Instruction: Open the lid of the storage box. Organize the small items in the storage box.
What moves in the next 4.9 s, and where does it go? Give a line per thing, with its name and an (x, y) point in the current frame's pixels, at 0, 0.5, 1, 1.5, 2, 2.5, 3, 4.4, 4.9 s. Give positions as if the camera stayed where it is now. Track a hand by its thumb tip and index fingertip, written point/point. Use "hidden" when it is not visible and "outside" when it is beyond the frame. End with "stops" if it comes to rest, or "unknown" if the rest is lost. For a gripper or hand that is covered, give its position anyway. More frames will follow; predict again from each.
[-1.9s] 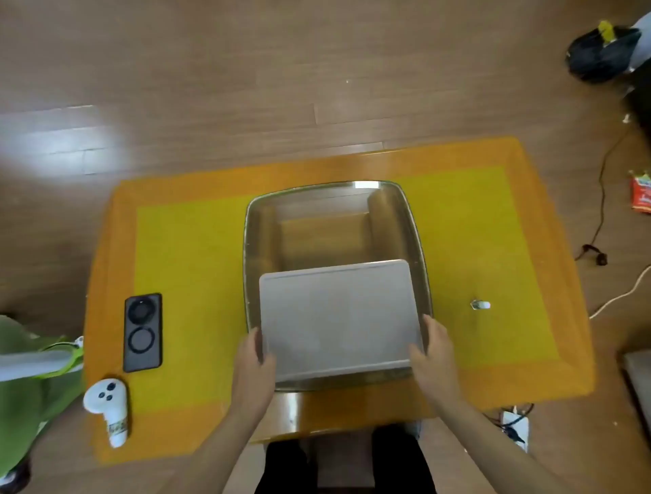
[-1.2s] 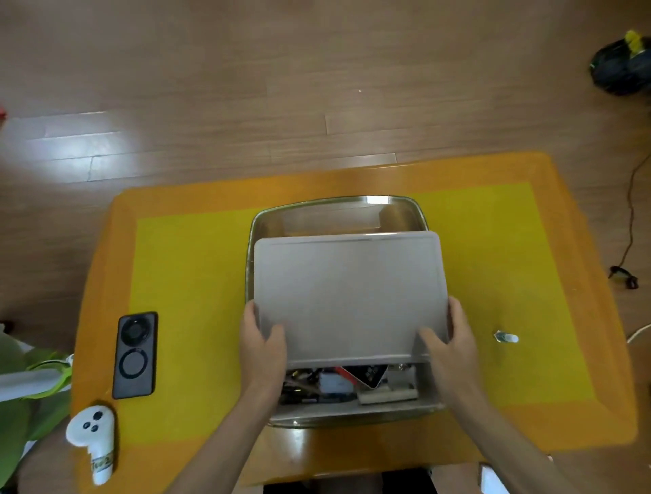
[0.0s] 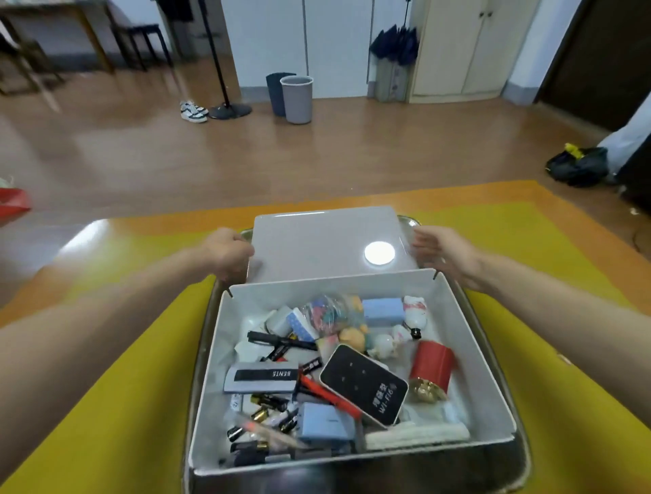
small clear bottle with white cap: hidden hidden hidden (487, 323) (399, 369) (403, 381) (400, 389) stops
black Wi-Fi device: (364, 384) (364, 384) (381, 385) (353, 381) (331, 373) (331, 376) stops
clear jar of colorful clips: (328, 314) (328, 314) (328, 314) (328, 314) (328, 314) (328, 314) (329, 314) (262, 364) (259, 427)
light blue box: (384, 312) (384, 312) (384, 312) (384, 312) (384, 312) (384, 312) (384, 312) (349, 364) (344, 435)
left hand: (248, 251)/(248, 259) (347, 367)/(347, 369) (412, 381)/(402, 355) (359, 405)/(371, 361) (354, 400)/(337, 345) (346, 400)/(333, 349) (345, 340)/(334, 319) (276, 400)/(240, 377) (263, 430)/(234, 428)
right hand: (409, 228)/(404, 240) (576, 340)/(579, 302) (557, 355)/(555, 350) (460, 341)/(462, 328) (390, 380)/(390, 365) (388, 389)/(383, 371) (410, 326)/(411, 325) (351, 381)/(354, 362) (344, 381)/(345, 385)

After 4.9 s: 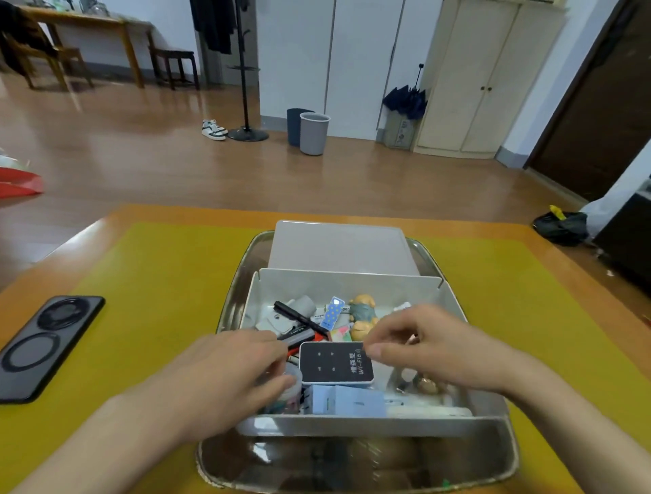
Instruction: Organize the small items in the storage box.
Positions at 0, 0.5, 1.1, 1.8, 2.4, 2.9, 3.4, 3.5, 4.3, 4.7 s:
white rabbit figurine: (396, 340) (396, 340) (401, 344) (403, 311) (388, 311) (393, 311) (392, 311) (393, 312) (402, 310) (403, 309)
white rabbit figurine with black hat: hidden (406, 310) (470, 288) (477, 277) (427, 321) (430, 321) (426, 321) (428, 320) (436, 315) (438, 314)
left hand: (299, 376)/(269, 377) (364, 316)/(362, 309) (407, 344)/(410, 325) (421, 318)/(413, 292) (410, 318)/(391, 301) (396, 309)/(398, 294) (394, 300)/(393, 293) (396, 301)/(396, 293) stops
right hand: (367, 349)/(366, 356) (402, 311)/(408, 301) (450, 263)/(456, 275) (451, 278)/(456, 272) (414, 328)/(418, 305) (430, 318)/(419, 304) (419, 304)/(431, 296) (425, 304)/(424, 295) (435, 299)/(421, 286) (433, 298)/(422, 287)

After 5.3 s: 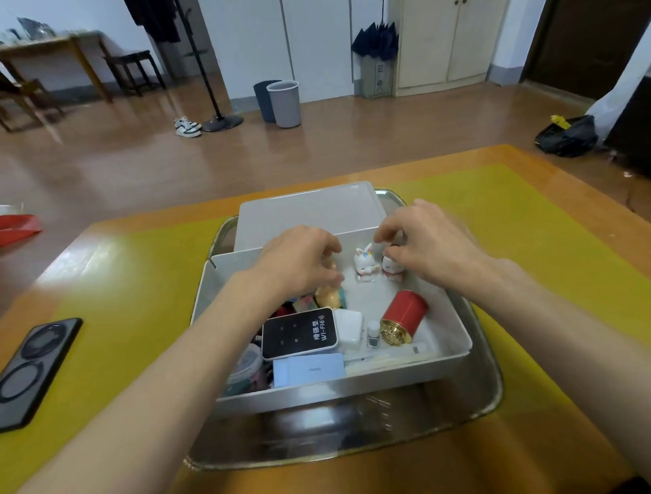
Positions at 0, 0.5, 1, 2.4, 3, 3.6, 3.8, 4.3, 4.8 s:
small clear bottle with white cap: (373, 333) (373, 333) (373, 333) (373, 333) (378, 294) (368, 270) (364, 274) stops
red cylinder with gold top: (403, 317) (400, 320) (397, 270) (397, 301) (402, 306) (402, 306) (402, 306) (402, 306) (410, 315)
orange and teal figurine: (330, 294) (329, 283) (329, 282) (332, 292) (343, 291) (346, 291) (345, 290) (335, 284) (335, 284)
left hand: (342, 275)/(337, 250) (338, 307)/(327, 265) (340, 306)/(326, 270) (348, 299)/(334, 284) (351, 302)/(345, 283) (355, 301)/(346, 281) (355, 300)/(345, 278) (319, 320)/(320, 291) (306, 341)/(306, 306)
right hand: (390, 244)/(375, 239) (417, 318)/(376, 310) (401, 286)/(368, 243) (374, 318)/(362, 298) (378, 290)/(375, 288) (370, 259)/(365, 253) (362, 262)/(360, 259) (363, 267)/(360, 250) (411, 327)/(387, 290)

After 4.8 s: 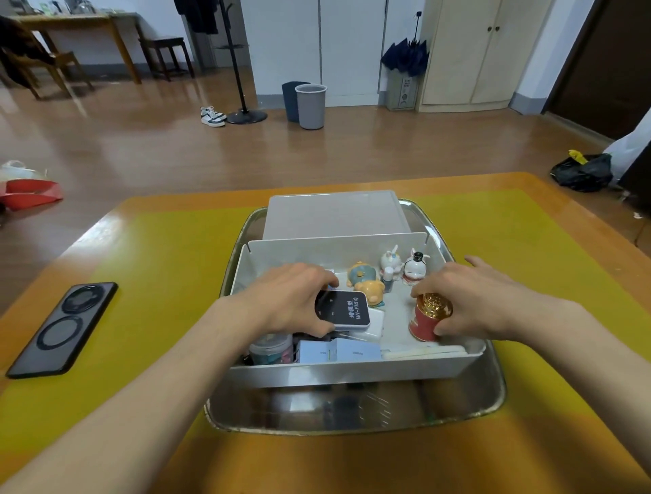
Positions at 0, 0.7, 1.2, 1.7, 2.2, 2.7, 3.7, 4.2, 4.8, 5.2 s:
black Wi-Fi device: (338, 308) (323, 299) stops
light blue box: (357, 350) (348, 349) (407, 266) (406, 287) (406, 285) (407, 287) (409, 293) stops
light blue box: (314, 351) (317, 352) (322, 351) (326, 350) (325, 348) (356, 286) (409, 269) stops
left hand: (333, 327)/(334, 297) (313, 353)/(303, 336) (315, 354)/(306, 338) (319, 352)/(310, 339) (318, 351)/(300, 337) (353, 296)/(346, 288) (388, 279)/(394, 264) (385, 271)/(387, 272) (379, 298)/(369, 267) (389, 304)/(385, 289)
right hand: (429, 327)/(409, 292) (346, 356)/(343, 353) (407, 280)/(406, 257) (405, 298)/(404, 270) (407, 290)/(403, 271) (382, 272)/(373, 273) (411, 276)/(405, 251) (411, 287)/(409, 255) (409, 296)/(415, 271) (430, 312)/(419, 284)

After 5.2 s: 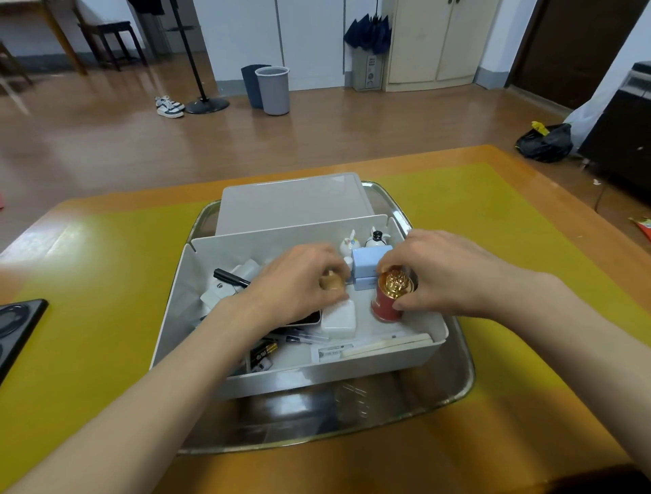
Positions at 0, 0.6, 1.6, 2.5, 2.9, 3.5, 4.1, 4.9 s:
black Wi-Fi device: (305, 318) (305, 318) (305, 318) (295, 310) (291, 309) (268, 280) (279, 269) (279, 269)
red cylinder with gold top: (392, 294) (408, 281) (389, 288) (378, 282) (372, 280) stops
white charger block: (339, 317) (354, 291) (350, 299) stops
beige remote control: (387, 346) (387, 346) (387, 346) (387, 346) (374, 348) (376, 305) (384, 279) (381, 265)
left hand: (349, 295)/(344, 280) (365, 312)/(345, 279) (355, 306)/(344, 288) (287, 339)/(298, 280) (285, 332)/(282, 296) (272, 305)/(258, 283) (321, 317)/(329, 305) (349, 360)/(356, 330)
right hand: (391, 301)/(379, 271) (406, 288)/(396, 251) (385, 292)/(385, 261) (352, 297)/(360, 295) (350, 350)/(367, 357) (352, 281)/(376, 304) (360, 249)/(374, 292) (360, 227)/(402, 266)

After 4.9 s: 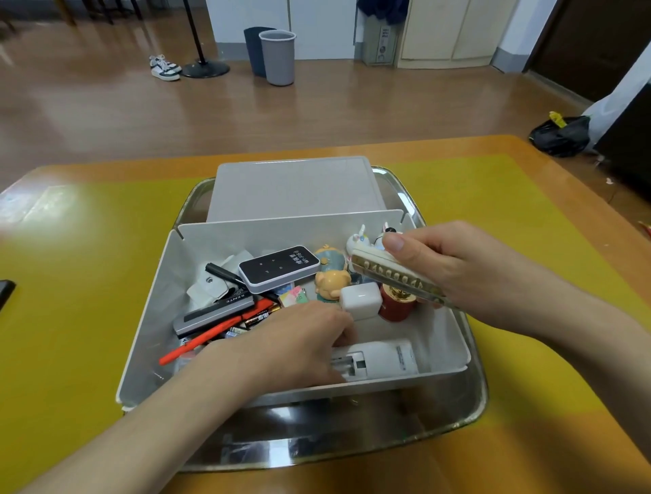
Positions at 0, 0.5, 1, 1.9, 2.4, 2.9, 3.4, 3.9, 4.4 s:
black Wi-Fi device: (279, 267) (279, 267) (279, 267) (279, 268) (290, 267) (289, 268) (278, 257) (373, 347) (386, 354)
beige remote control: (400, 275) (414, 277) (416, 279) (368, 348) (360, 366) (361, 359) (361, 355) (467, 217) (459, 239)
white remote control: (373, 361) (383, 359) (381, 360) (337, 365) (337, 365) (324, 347) (314, 337) (436, 235) (436, 241)
left hand: (353, 375)/(362, 340) (365, 362)/(375, 343) (362, 374)/(373, 336) (283, 287)/(288, 243) (288, 279)/(286, 261) (292, 286)/(283, 247) (282, 285)/(274, 235) (367, 373)/(367, 338) (369, 370)/(385, 344)
right hand: (380, 230)/(424, 278) (395, 233)/(419, 281) (395, 238)/(414, 283) (351, 340)/(351, 348) (350, 368)/(347, 338) (363, 374)/(351, 352) (359, 366)/(359, 343) (451, 217)/(431, 210) (445, 238)/(419, 241)

